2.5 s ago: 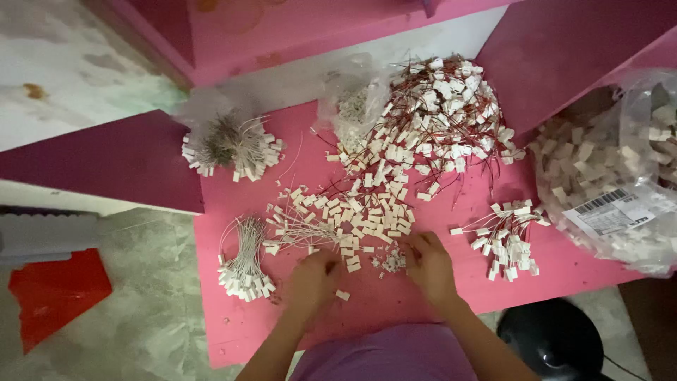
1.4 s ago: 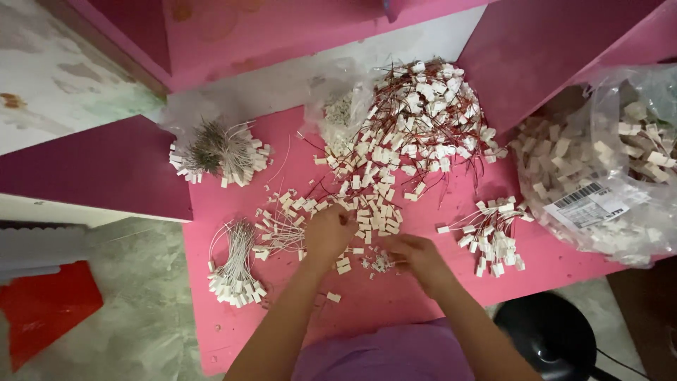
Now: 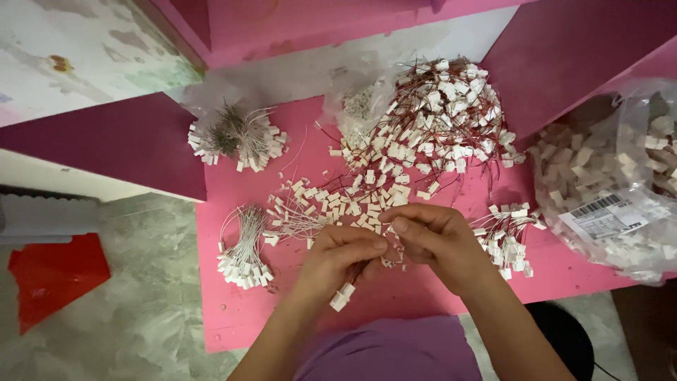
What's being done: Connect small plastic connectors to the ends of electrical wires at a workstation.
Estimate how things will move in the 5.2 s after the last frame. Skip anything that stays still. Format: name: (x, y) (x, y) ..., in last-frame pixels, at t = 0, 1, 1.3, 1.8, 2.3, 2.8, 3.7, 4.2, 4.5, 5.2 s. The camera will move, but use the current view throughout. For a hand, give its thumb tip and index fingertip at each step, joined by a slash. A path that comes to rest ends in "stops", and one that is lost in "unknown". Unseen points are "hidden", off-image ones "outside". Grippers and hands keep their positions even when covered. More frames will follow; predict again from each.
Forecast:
red wire with white plug: (351, 282) (346, 290) (347, 296) (345, 302) (342, 304) (371, 286) (412, 262) (412, 271) (395, 280) hidden
small white connector housing: hidden (404, 236) (398, 246) (403, 255) (392, 257) (395, 255) (432, 254) (428, 264) (407, 269) (403, 252)
left hand: (378, 245)/(389, 253) (375, 254)/(382, 264) (374, 265)/(380, 273) (380, 272)/(384, 284) (382, 267)/(385, 280) (379, 262)/(385, 272) (378, 274)/(382, 268) (379, 277)/(384, 270) (386, 254)/(385, 235) (395, 248)/(399, 234)
right hand: (401, 224)/(385, 222) (408, 224)/(387, 224) (408, 258)/(391, 237) (420, 247)/(403, 243) (403, 254)/(391, 247) (409, 252)/(395, 244) (437, 245)/(429, 252) (429, 255)/(424, 262) (406, 258)/(403, 268) (411, 242)/(403, 244)

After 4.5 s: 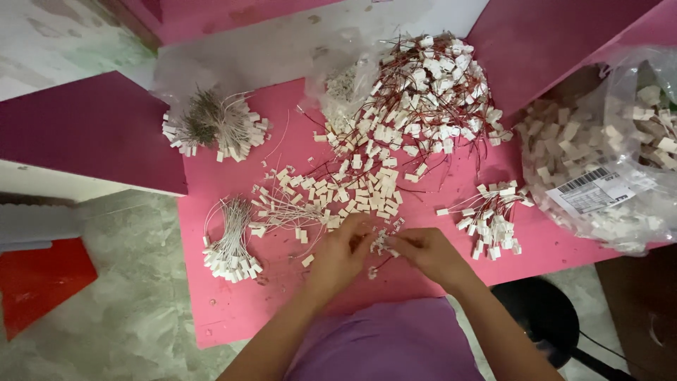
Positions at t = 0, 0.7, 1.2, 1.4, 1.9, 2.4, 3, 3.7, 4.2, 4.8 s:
red wire with white plug: (382, 264) hidden hidden hidden (380, 254) (363, 271) (361, 272) (353, 270) (350, 254) (344, 248)
small white connector housing: (394, 252) (388, 236) (392, 231) (388, 237) (396, 235) hidden hidden hidden hidden hidden
left hand: (372, 238)/(370, 220) (378, 233)/(382, 218) (384, 241)/(387, 224) (380, 245)/(381, 230) (336, 234)/(348, 219) (327, 236)/(342, 217) (323, 237)/(331, 219) (329, 229)/(334, 214) (315, 218)/(315, 202) (345, 208)/(352, 206)
right hand: (392, 242)/(390, 251) (396, 225)/(387, 227) (402, 218)/(399, 223) (395, 222)/(394, 231) (394, 221)/(388, 229) (351, 243)/(346, 225) (349, 242)/(348, 229) (340, 240)/(349, 235) (375, 228)/(364, 232) (362, 242)/(355, 237)

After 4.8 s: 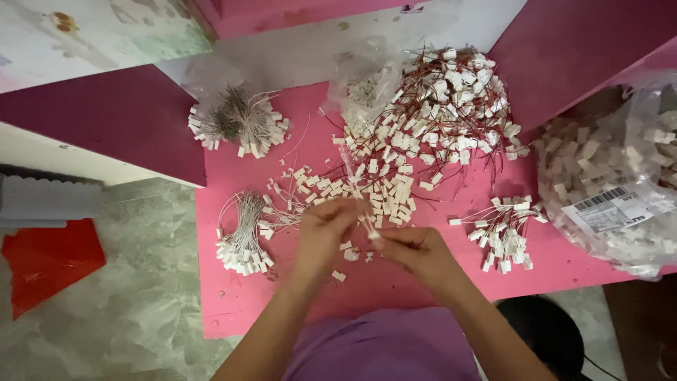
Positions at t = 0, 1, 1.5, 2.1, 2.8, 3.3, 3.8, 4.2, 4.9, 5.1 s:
red wire with white plug: (361, 252) (384, 239) (401, 230) (402, 236) hidden hidden hidden hidden hidden hidden
white wire pair with connector: (358, 198) (383, 280) (345, 287) (335, 300) (327, 298) (329, 293) hidden hidden hidden hidden
rectangular white connector housing: (374, 235) (406, 227) (427, 222) (424, 229) (411, 236) (410, 233) (404, 232) (405, 231) stops
left hand: (367, 212)/(372, 210) (405, 253)/(409, 262) (394, 252)/(396, 259) (394, 255)/(390, 263) (391, 250)/(392, 258) (386, 242)/(379, 253) (382, 236)/(381, 240) (385, 236)/(381, 243) (390, 238)/(389, 225) (388, 235)/(384, 229)
right hand: (379, 246)/(371, 241) (422, 220)/(414, 217) (432, 229)/(414, 220) (432, 232)/(414, 229) (413, 240)/(397, 236) (415, 237)/(397, 230) (405, 237)/(389, 231) (406, 236)/(391, 229) (417, 227)/(399, 222) (410, 233)/(395, 224)

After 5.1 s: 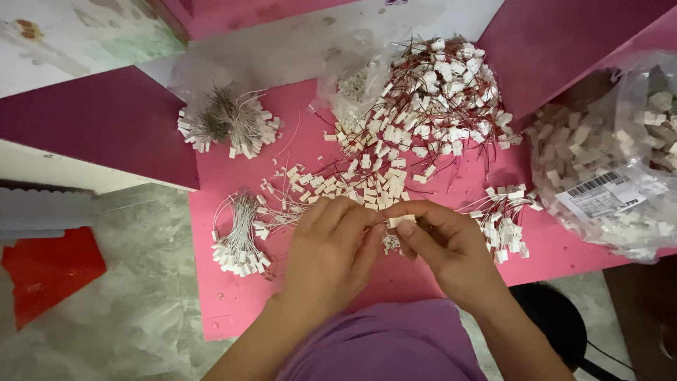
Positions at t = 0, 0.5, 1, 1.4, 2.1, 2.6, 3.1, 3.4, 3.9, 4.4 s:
red wire with white plug: hidden hidden hidden hidden hidden hidden hidden (402, 231) (423, 242) hidden
white wire pair with connector: hidden hidden hidden hidden hidden hidden hidden (389, 237) (420, 245) hidden
rectangular white connector housing: (401, 221) (396, 225) (394, 225) (394, 226) (393, 232) (394, 231) (396, 231) (433, 230) (449, 239) (395, 252)
left hand: (378, 230)/(374, 224) (373, 230)/(369, 224) (377, 232)/(373, 226) (377, 236)/(372, 229) (376, 236)/(372, 231) (377, 239)/(375, 232) (377, 239)/(376, 229) (359, 218)/(361, 215) (371, 252)/(365, 242) (386, 247)/(385, 223)
right hand: (402, 226)/(387, 218) (398, 231)/(385, 221) (397, 227)/(379, 219) (400, 227)/(381, 220) (401, 234)/(384, 227) (400, 232)/(383, 227) (394, 236)/(380, 227) (441, 225)/(429, 225) (454, 231)/(444, 233) (398, 242)/(388, 247)

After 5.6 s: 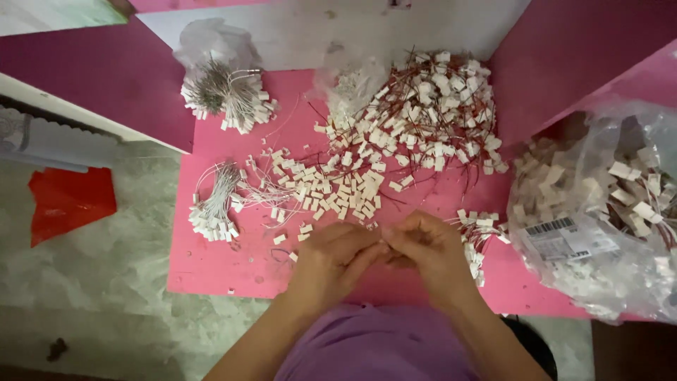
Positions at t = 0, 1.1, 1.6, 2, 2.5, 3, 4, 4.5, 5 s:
red wire with white plug: hidden hidden (398, 227) (381, 243) (371, 248) (330, 261) hidden hidden (339, 267)
left hand: (377, 246)/(377, 235) (393, 199)/(393, 192) (391, 233)/(391, 234) (394, 227)/(395, 229) (385, 220)/(389, 224) (347, 223)/(350, 226) (366, 229)/(366, 232) stops
right hand: (391, 231)/(390, 239) (449, 210)/(450, 202) (427, 197)/(415, 187) (409, 203)/(402, 206) (400, 204)/(399, 212) (378, 212)/(377, 202) (397, 197)/(389, 192) (392, 201)/(384, 193) (383, 207)/(376, 199)

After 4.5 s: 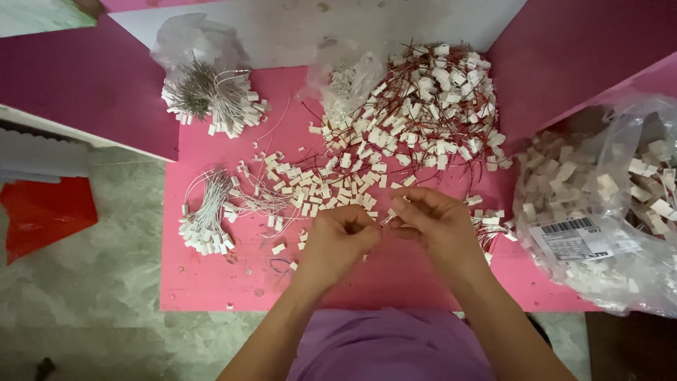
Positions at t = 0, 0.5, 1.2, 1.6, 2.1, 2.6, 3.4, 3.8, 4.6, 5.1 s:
red wire with white plug: hidden (345, 271) (385, 242) (403, 229) (381, 267) (378, 263) hidden hidden (373, 267) (355, 285)
small white connector housing: (392, 213) (385, 217) (380, 214) (427, 214) (393, 243) (398, 236) (390, 226) (382, 233) (377, 246) (361, 250)
white wire pair with connector: hidden hidden hidden hidden hidden hidden hidden hidden (290, 219) (325, 215)
left hand: (374, 233)/(372, 238) (374, 228)/(374, 236) (376, 219)/(373, 223) (374, 234)/(368, 232) (379, 229)/(379, 222) (390, 235)/(387, 223) (385, 235)/(383, 221) (376, 240)/(377, 225) (271, 227)/(272, 223) (322, 217)/(323, 205)
right hand: (402, 203)/(394, 194) (393, 209)/(385, 200) (390, 210)/(383, 202) (431, 208)/(426, 209) (396, 229)/(393, 237) (401, 223)/(394, 227) (400, 214)/(397, 217) (387, 223)/(386, 227) (366, 229)/(362, 223) (347, 229)/(341, 229)

